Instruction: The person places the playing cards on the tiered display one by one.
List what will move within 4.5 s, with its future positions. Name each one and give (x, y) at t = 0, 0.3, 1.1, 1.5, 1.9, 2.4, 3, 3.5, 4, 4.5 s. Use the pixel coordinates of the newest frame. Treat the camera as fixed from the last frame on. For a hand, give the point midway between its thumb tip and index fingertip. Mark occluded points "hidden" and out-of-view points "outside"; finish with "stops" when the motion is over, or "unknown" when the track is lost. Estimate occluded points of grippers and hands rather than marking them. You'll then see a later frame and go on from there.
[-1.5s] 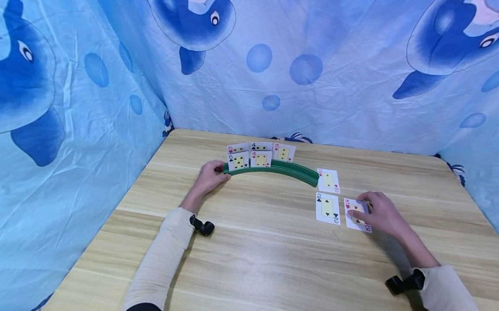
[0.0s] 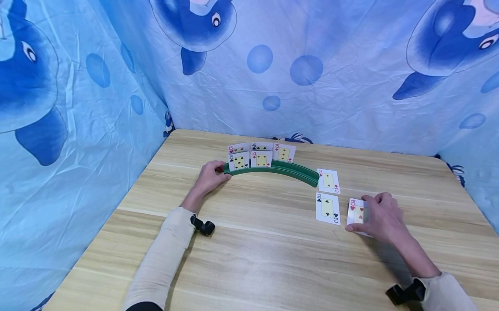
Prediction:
three of hearts playing card: (360, 216) (363, 218) (364, 208) (357, 193) (345, 179) (324, 166) (305, 157) (292, 155) (285, 157) (284, 159)
right hand: (353, 215) (358, 216) (370, 202) (363, 187) (350, 173) (329, 158) (310, 150) (298, 148) (290, 151) (289, 155)

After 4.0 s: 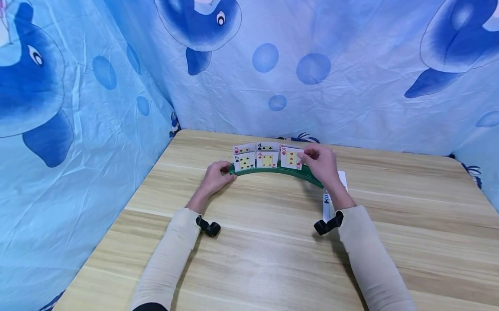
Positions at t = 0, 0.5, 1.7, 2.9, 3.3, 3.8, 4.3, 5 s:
right hand: (296, 152) (295, 155) (296, 156) (331, 152) (342, 159) (338, 168) (330, 179) (328, 183)

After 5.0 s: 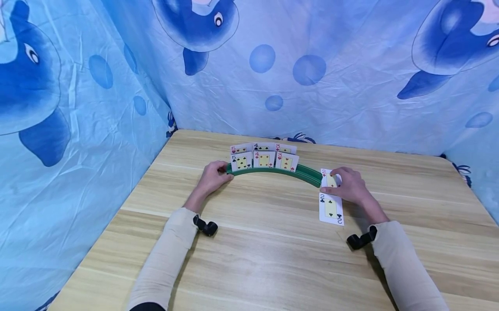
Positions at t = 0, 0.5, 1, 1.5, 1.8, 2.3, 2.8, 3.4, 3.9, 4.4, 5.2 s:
two of diamonds playing card: (331, 181) (333, 180) (338, 179) (343, 178) (342, 172) (331, 157) (324, 150) (315, 151) (310, 156) stops
right hand: (324, 182) (329, 176) (338, 172) (343, 168) (342, 162) (335, 151) (328, 143) (316, 144) (310, 149) (308, 152) (309, 155)

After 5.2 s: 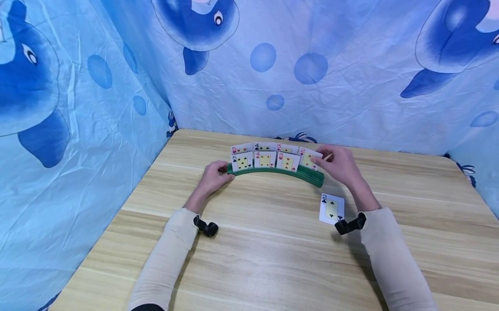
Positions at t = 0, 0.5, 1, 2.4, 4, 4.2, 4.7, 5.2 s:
right hand: (311, 156) (322, 166) (324, 184) (328, 207) stops

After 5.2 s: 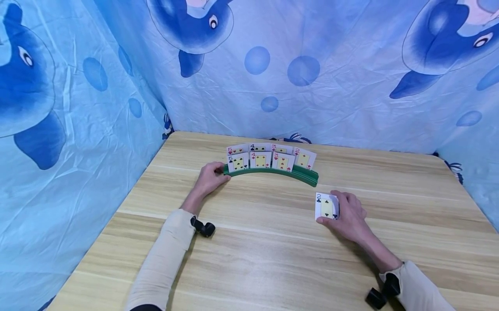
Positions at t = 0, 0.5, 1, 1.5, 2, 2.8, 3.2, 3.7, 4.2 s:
two of clubs playing card: (327, 207) (329, 207) (331, 210) (333, 215) (335, 207) (329, 173) (316, 166) (311, 167) (307, 167)
right hand: (323, 205) (326, 204) (331, 208) (336, 212) (339, 204) (335, 169) (323, 163) (317, 164) (313, 165)

